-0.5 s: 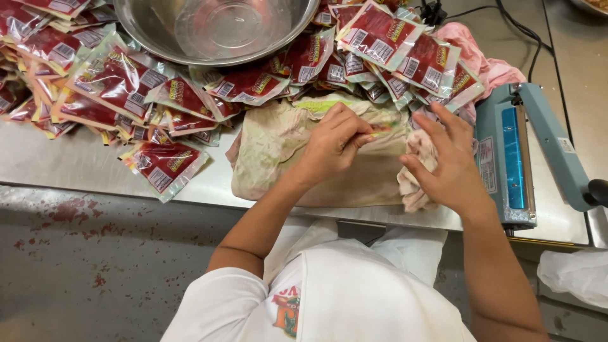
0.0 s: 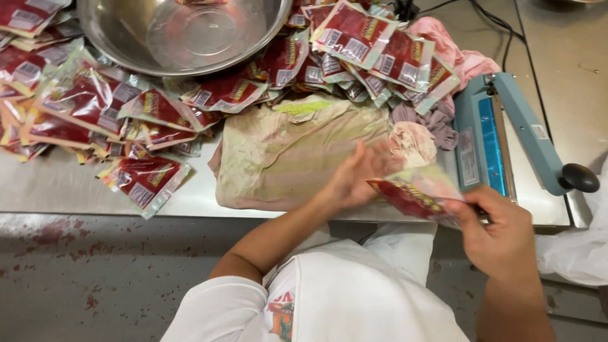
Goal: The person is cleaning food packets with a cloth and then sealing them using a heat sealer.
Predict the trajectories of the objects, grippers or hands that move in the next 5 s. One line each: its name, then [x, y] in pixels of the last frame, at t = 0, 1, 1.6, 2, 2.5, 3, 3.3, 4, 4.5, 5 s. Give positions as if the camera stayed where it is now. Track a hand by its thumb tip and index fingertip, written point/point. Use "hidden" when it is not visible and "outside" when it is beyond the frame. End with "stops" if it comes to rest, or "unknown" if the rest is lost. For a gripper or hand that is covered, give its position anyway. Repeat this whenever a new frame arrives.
red food packet: [418, 195] [472, 140] [467, 142] [467, 142] [468, 142] [468, 145] [388, 149] [339, 164] [340, 164] [329, 166]
pale pink wiping cloth: [413, 144] [413, 144] [413, 144] [413, 144] [413, 144] [413, 144] [411, 141] [406, 136] [406, 135] [354, 151]
blue-grey heat sealer lever: [527, 131] [521, 131] [510, 135] [509, 135] [511, 136] [528, 129] stops
left hand: [360, 140]/[392, 146] [463, 141]/[459, 134] [461, 146]/[452, 140] [459, 146]/[451, 140] [463, 141]/[452, 132] [442, 128]/[442, 118] [376, 144]/[373, 124] [355, 169]/[364, 148] [354, 169]/[365, 147] [298, 169]/[291, 170]
right hand: [450, 202]/[457, 213] [553, 153]/[560, 136] [532, 185]/[530, 171] [531, 185]/[530, 171] [535, 186]/[531, 173] [536, 161]/[570, 137] [426, 158]/[416, 158] [380, 164]/[386, 149] [379, 160]/[402, 128] [343, 161]/[330, 135]

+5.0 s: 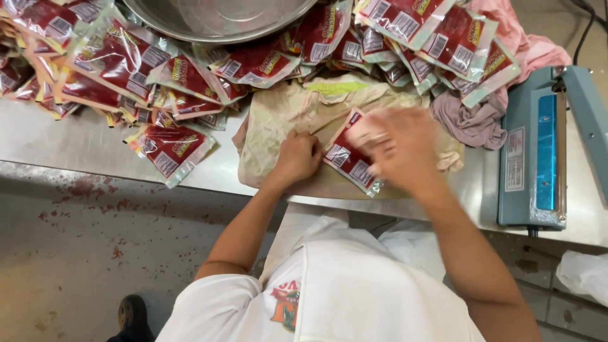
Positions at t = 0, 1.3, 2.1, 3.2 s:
pale pink wiping cloth: [389, 141] [421, 152] [449, 163] [451, 165]
left hand: [324, 152]/[316, 152] [322, 158]/[316, 158] [390, 184]/[386, 168] [388, 133]/[379, 121]
right hand: [376, 151]/[365, 121] [404, 170]/[393, 147] [427, 192]/[426, 170] [430, 193]/[428, 169]

